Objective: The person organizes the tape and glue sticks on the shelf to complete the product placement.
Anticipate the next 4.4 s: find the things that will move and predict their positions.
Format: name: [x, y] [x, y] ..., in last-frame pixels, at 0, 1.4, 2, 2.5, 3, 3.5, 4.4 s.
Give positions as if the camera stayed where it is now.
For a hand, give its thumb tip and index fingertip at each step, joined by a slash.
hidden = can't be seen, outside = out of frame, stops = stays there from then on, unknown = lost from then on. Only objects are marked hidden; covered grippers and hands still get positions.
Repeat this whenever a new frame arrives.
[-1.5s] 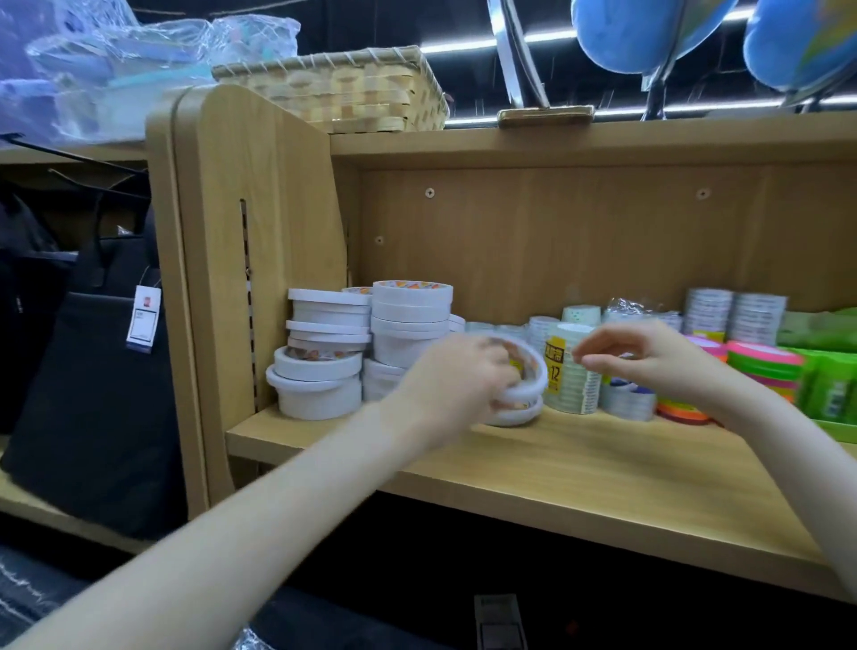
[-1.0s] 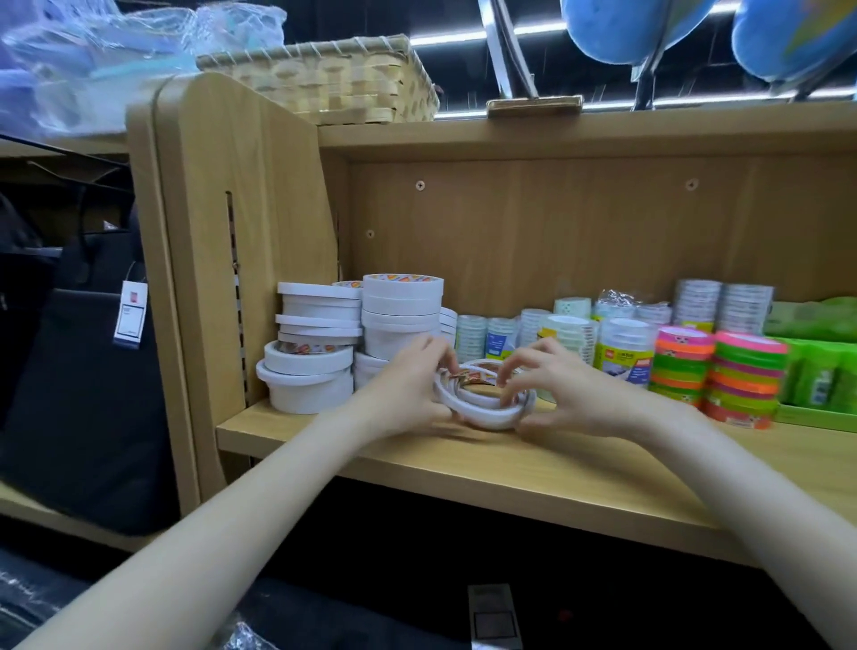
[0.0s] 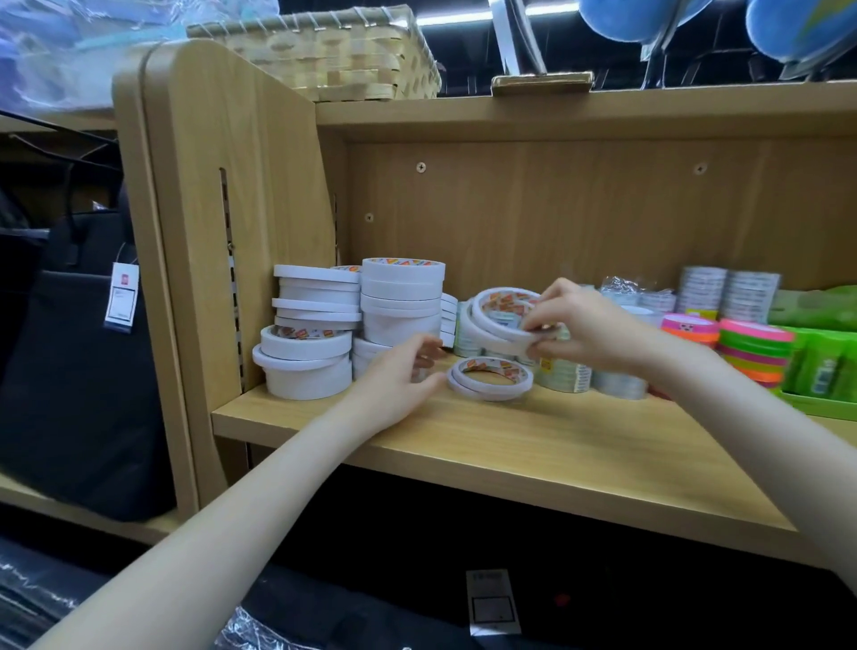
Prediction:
bunch of thin white tape rolls: [506, 320] [492, 358] [479, 362] stops
pair of white tape rolls: [403, 279] [403, 279] [404, 277] [532, 409] [531, 423] stops
white tape roll: [400, 318] [400, 318] [400, 318] [406, 308] [495, 334] [475, 343] [475, 343]
white tape roll with patterned core: hidden hidden hidden hidden [401, 315] [401, 315] [531, 368]
white tape roll with green core label: hidden hidden hidden hidden hidden [404, 336] [533, 399]
left hand: [446, 370]/[447, 341] [373, 348]/[390, 331] [329, 345]/[337, 298] [386, 299]/[404, 295] [477, 326]/[503, 310] [333, 328]/[347, 305] [334, 359]/[336, 310]
right hand: [527, 346]/[528, 335] [477, 359]/[474, 335] [419, 285]/[404, 266] [553, 435]/[540, 418] [553, 333]/[545, 325] [443, 342]/[425, 300] [532, 395]/[516, 368]

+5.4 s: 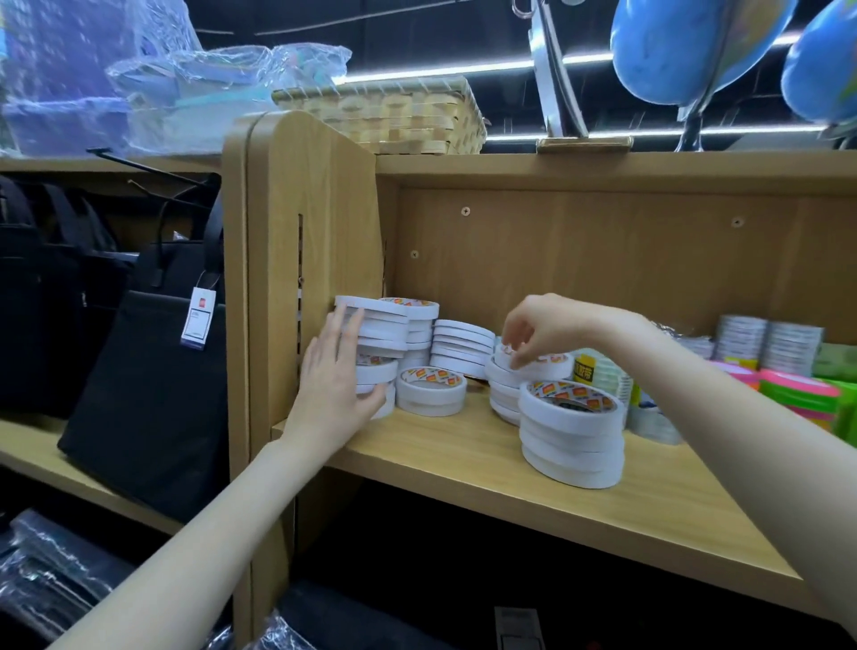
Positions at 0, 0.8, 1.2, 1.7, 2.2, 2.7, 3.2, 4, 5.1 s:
pair of thin white tape rolls: [374, 312] [372, 312] [396, 291] [475, 300] [531, 347] stops
stack of thin white tape rolls: [463, 344] [463, 344] [463, 344] [463, 344] [463, 344] [460, 344] [466, 305] [533, 317] [533, 315]
left hand: [383, 382]/[359, 306] [371, 377]/[338, 317] [373, 376]/[351, 314] [438, 338]/[427, 301] [392, 357]/[367, 316] [386, 370]/[367, 351] [387, 369]/[370, 348] [384, 389]/[370, 352] [386, 381]/[364, 347]
right hand: [509, 364]/[506, 348] [384, 332]/[395, 325] [406, 303]/[420, 311] [489, 310]/[488, 319] [458, 314]/[457, 308] [459, 351]/[453, 329] [462, 308]/[463, 296] [513, 321]/[510, 294] [454, 373]/[445, 368]

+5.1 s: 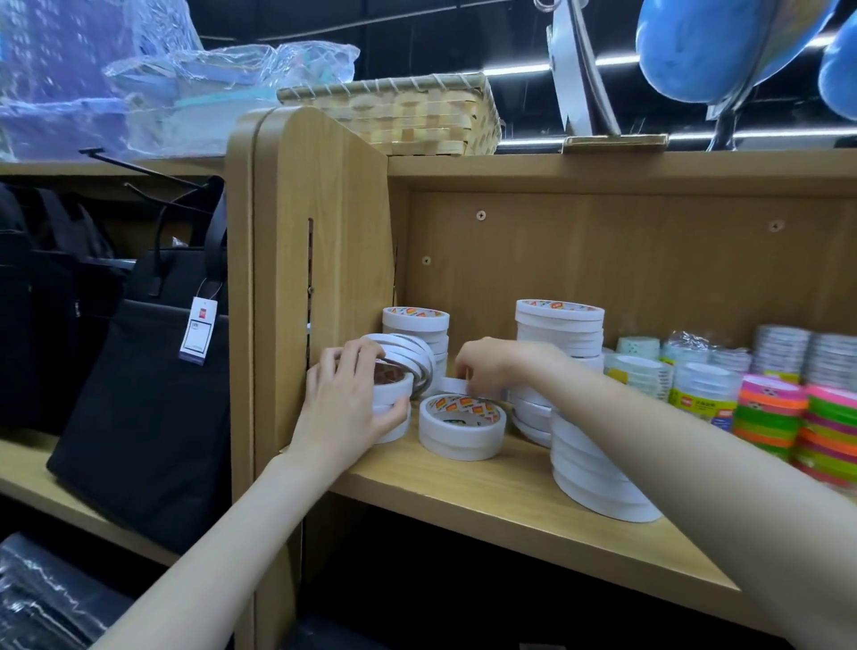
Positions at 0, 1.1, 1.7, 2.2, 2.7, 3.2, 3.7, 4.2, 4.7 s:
short stack of white tape rolls: [462, 428] [454, 407] [465, 383] [462, 369] stops
bunch of narrow white tape rolls: [407, 359] [407, 359] [407, 359] [406, 368] [416, 376] [478, 436] stops
white tape roll: [415, 320] [415, 320] [415, 320] [415, 320] [415, 320] [415, 320] [409, 317] [470, 332] [476, 349]
left hand: [403, 399]/[378, 361] [414, 393]/[414, 343] [417, 390]/[415, 339] [409, 397]/[384, 322] [392, 410]/[362, 327] [388, 413]/[362, 345] [395, 406]/[375, 372] [403, 398]/[386, 367] [403, 397]/[385, 363]
right hand: [474, 388]/[463, 383] [464, 408]/[454, 377] [449, 400]/[449, 365] [415, 374]/[397, 343] [396, 360]/[398, 338] [458, 429]/[434, 391] [422, 338]/[419, 331] [480, 337]/[469, 314] [477, 370]/[482, 345]

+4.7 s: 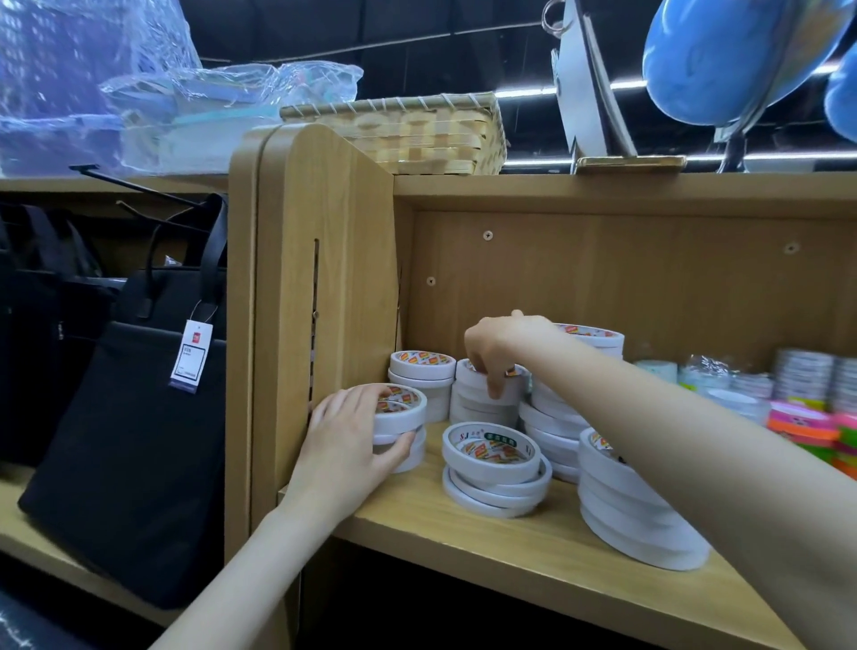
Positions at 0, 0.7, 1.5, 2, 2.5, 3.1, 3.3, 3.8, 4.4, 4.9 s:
thin white tape roll: [422, 365] [417, 364] [419, 374] [453, 306] [501, 442] stops
white tape roll: [396, 407] [396, 407] [393, 407] [398, 410] [391, 393] [393, 395] [429, 342] [414, 373] stops
thin white tape roll: hidden hidden hidden hidden hidden [389, 422] [389, 422] [389, 422] [407, 388] [517, 437]
left hand: [414, 430]/[393, 391] [414, 431]/[396, 390] [379, 419]/[372, 390] [389, 426]/[387, 415] [382, 404]/[384, 393] [357, 418]/[359, 383] [381, 429]/[383, 413] [360, 428]/[368, 396] [368, 436]/[366, 376] [384, 437]/[387, 427]
right hand: [489, 398]/[494, 371] [436, 369]/[423, 359] [445, 373]/[429, 373] [456, 309]/[450, 311] [499, 445]/[491, 438] [427, 402]/[418, 386] [451, 355]/[445, 346] [441, 365]/[429, 364] [429, 392]/[423, 388] [500, 419]/[494, 417]

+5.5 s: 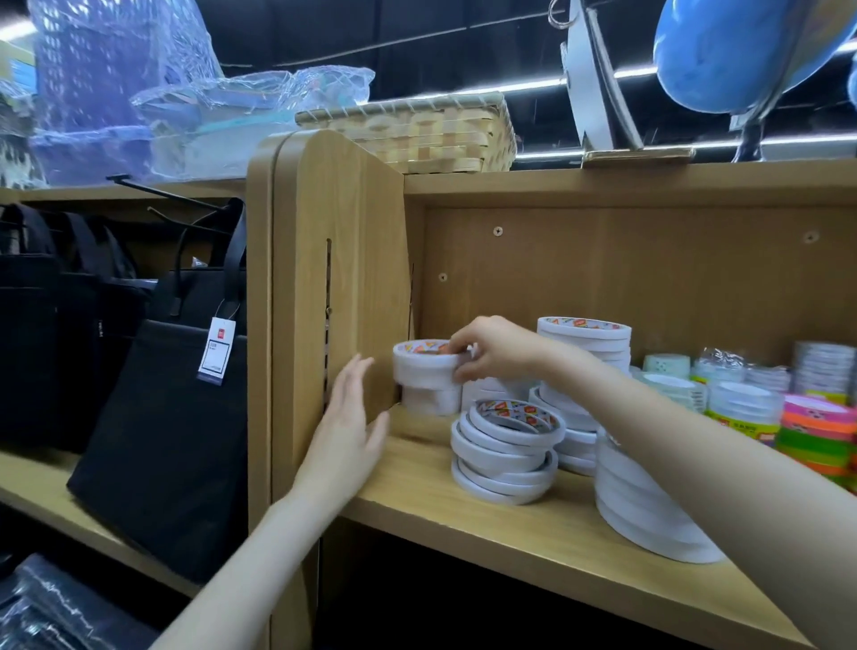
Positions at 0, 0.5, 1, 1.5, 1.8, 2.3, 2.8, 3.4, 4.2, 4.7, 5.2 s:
thin white tape roll: [503, 438] [503, 438] [503, 438] [503, 438] [503, 438] [503, 438] [503, 438] [503, 438] [503, 438] [502, 433] [513, 408]
thin white tape roll: [516, 421] [516, 421] [516, 421] [516, 421] [516, 421] [516, 421] [516, 421] [516, 421] [516, 421] [505, 417] [517, 393]
pair of white tape rolls, wide and thin: [430, 365] [425, 354] [419, 331] [416, 432] [417, 421] [409, 413] [401, 399] [399, 393] [419, 416] [414, 436] [385, 430]
white tape roll with printed core: hidden hidden hidden hidden hidden hidden hidden hidden hidden [502, 452] [497, 433]
left hand: [386, 407]/[378, 350] [385, 417]/[377, 361] [380, 412]/[367, 354] [380, 413]/[393, 386] [398, 414]/[397, 403] [385, 403]/[389, 394] [402, 413]/[406, 399] [403, 415]/[403, 392] [413, 428]/[419, 420] [435, 447]/[438, 416] [463, 442]/[463, 421]
right hand: [452, 378]/[450, 366] [429, 357]/[430, 332] [436, 359]/[449, 347] [443, 419]/[437, 406] [439, 397]/[449, 391] [433, 414]/[420, 412] [418, 373]/[439, 384] [409, 394]/[421, 396] [494, 398]/[488, 389] [515, 441]/[509, 434] [541, 414]/[538, 409]

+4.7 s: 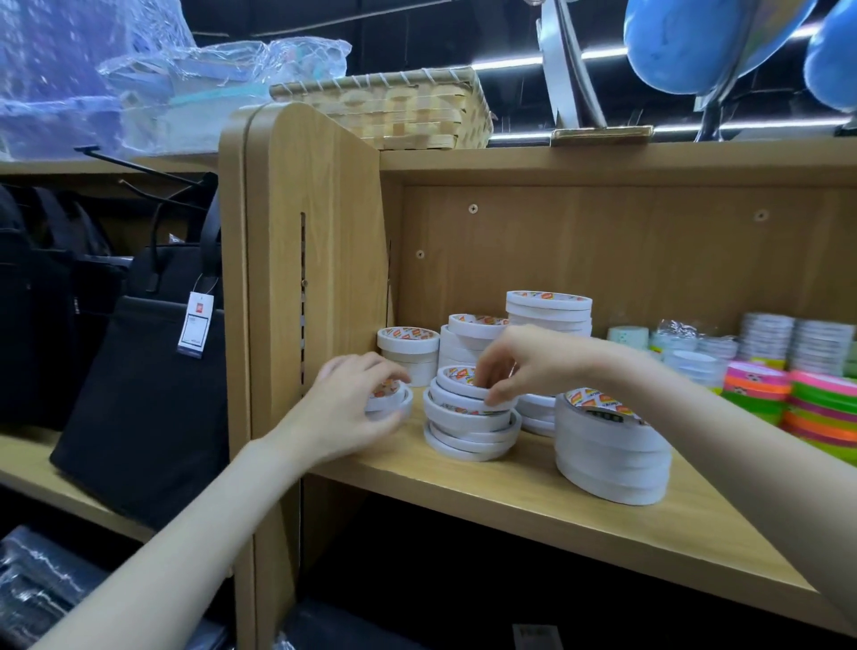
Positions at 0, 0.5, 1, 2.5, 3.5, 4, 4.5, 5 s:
pair of white tape rolls: [612, 477] [612, 477] [612, 477] [612, 477] [612, 477] [612, 477] [612, 472] [599, 413]
white tape roll with patterned core: [609, 415] [609, 415] [609, 415] [609, 415] [553, 398] [616, 389] [652, 433] [644, 357]
white tape roll with green core label: [612, 452] [612, 452] [612, 452] [612, 452] [611, 439] [625, 427] [618, 448] [602, 371]
thin white tape roll: [469, 397] [479, 373] [461, 394] [477, 410] hidden hidden hidden hidden
thin white tape roll: [471, 382] [484, 361] [467, 377] [491, 407] stops
pair of white tape rolls, wide and thin: [387, 401] [361, 397] stops
white tape roll with printed core: [469, 414] [464, 397] [409, 318] [417, 329] stops
left hand: [406, 409]/[411, 383] [432, 405]/[433, 387] [390, 322]/[394, 311] [465, 355]/[484, 346] [508, 415]/[500, 393] [551, 403]/[552, 381] [602, 482]/[573, 380] [574, 429]/[554, 321]
right hand: [480, 403]/[475, 397] [505, 378]/[501, 374] [476, 394]/[470, 387] [589, 318]/[582, 314] [644, 481]/[630, 468] [665, 456]/[656, 435] [645, 508]/[623, 392] [619, 444]/[620, 352]

